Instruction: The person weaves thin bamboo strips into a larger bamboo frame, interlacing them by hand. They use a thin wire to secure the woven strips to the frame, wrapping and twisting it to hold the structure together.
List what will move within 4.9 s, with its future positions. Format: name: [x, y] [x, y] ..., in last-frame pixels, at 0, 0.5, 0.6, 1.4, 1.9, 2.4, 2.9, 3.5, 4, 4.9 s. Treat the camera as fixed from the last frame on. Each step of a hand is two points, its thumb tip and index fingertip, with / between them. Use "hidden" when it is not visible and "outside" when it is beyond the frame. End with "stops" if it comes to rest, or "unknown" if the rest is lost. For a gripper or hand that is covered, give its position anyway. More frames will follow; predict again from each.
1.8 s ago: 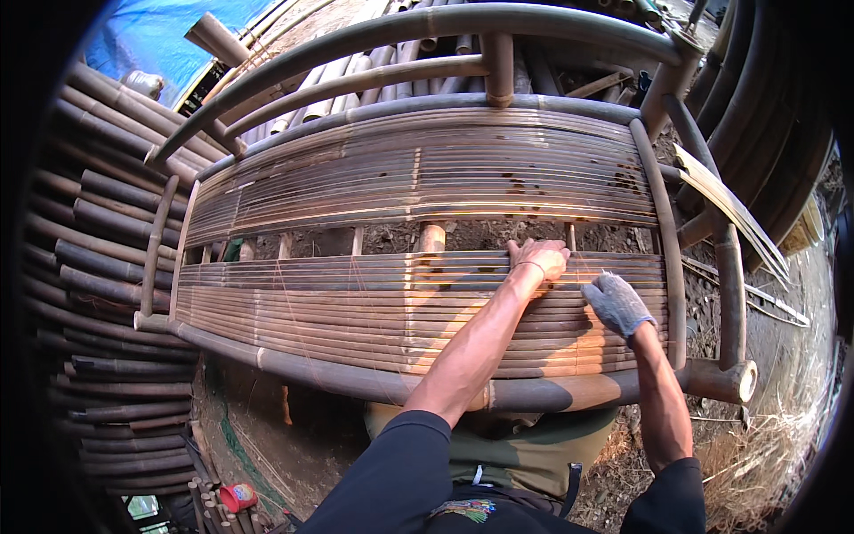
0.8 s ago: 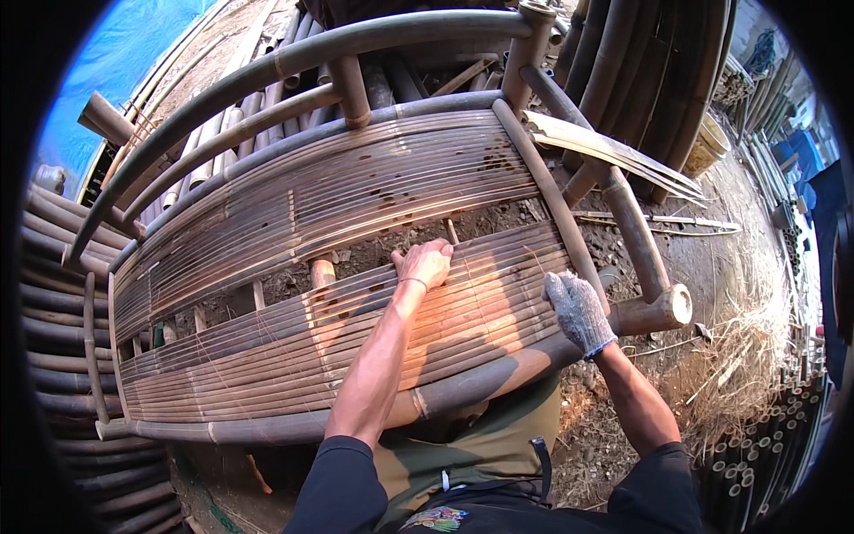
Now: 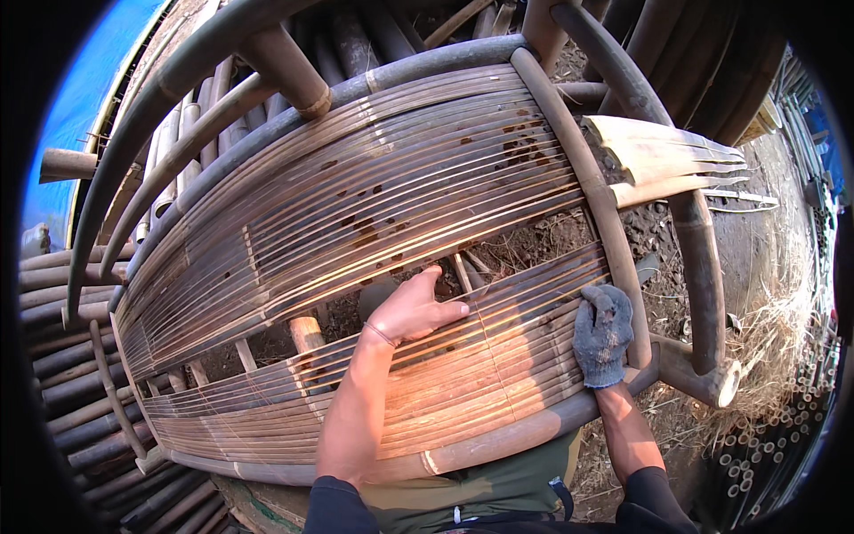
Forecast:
thin copper wire strand: hidden hidden hidden hidden hidden hidden hidden [137, 445] [151, 490] [226, 513]
left hand: [471, 311]/[446, 278] [476, 316]/[480, 312] [474, 312]/[483, 305] [479, 303]/[472, 277] [392, 430]/[365, 411] [324, 474]/[313, 465] [154, 467]/[155, 465] [134, 446]/[136, 446] [171, 495]/[173, 496] [162, 512]/[163, 512]
right hand: [587, 303]/[588, 291] [592, 314]/[590, 302] [592, 312]/[589, 303] [588, 290]/[589, 286] [591, 259]/[591, 244] [373, 372]/[367, 353] [223, 464]/[195, 447] [214, 465]/[188, 448] [199, 469]/[187, 457] [410, 529]/[404, 523]

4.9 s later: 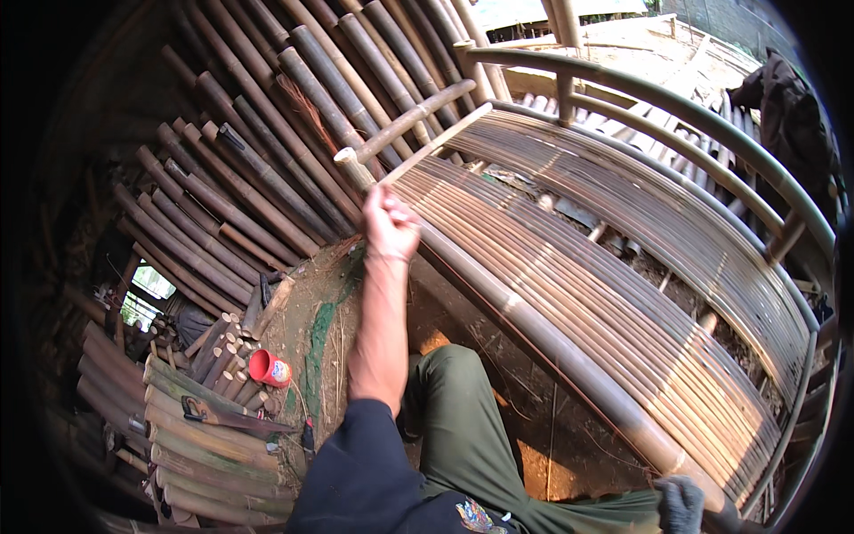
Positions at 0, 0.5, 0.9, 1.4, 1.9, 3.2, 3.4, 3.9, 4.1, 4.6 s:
thin copper wire strand: [434, 294] [438, 382] [691, 435] [652, 485] [667, 487] [644, 509] [642, 515] [641, 515] [652, 506] [649, 514]
left hand: [375, 186]/[384, 189] [321, 136]/[329, 136] [653, 447]/[653, 456] [626, 508]/[617, 512] [595, 533]/[597, 516] [677, 470]/[665, 471] [667, 474]/[666, 479] [670, 450]/[669, 453] [702, 445]/[699, 449] [710, 464]/[709, 458]

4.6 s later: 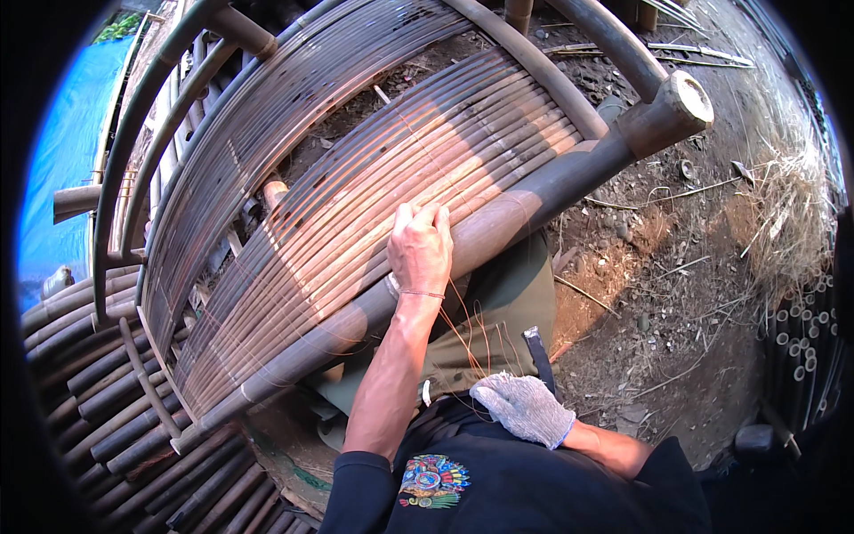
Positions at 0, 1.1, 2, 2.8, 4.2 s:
thin copper wire strand: [464, 334] [479, 307] [400, 208] [395, 152] [397, 152]
left hand: [445, 213]/[437, 212] [504, 329]/[510, 328] [352, 241]/[364, 237] [404, 104]/[405, 101] [398, 104]/[400, 102]
right hand: [488, 408]/[478, 394] [506, 334]/[503, 305] [408, 79]/[448, 80] [407, 85]/[409, 80] [409, 91]/[419, 89]

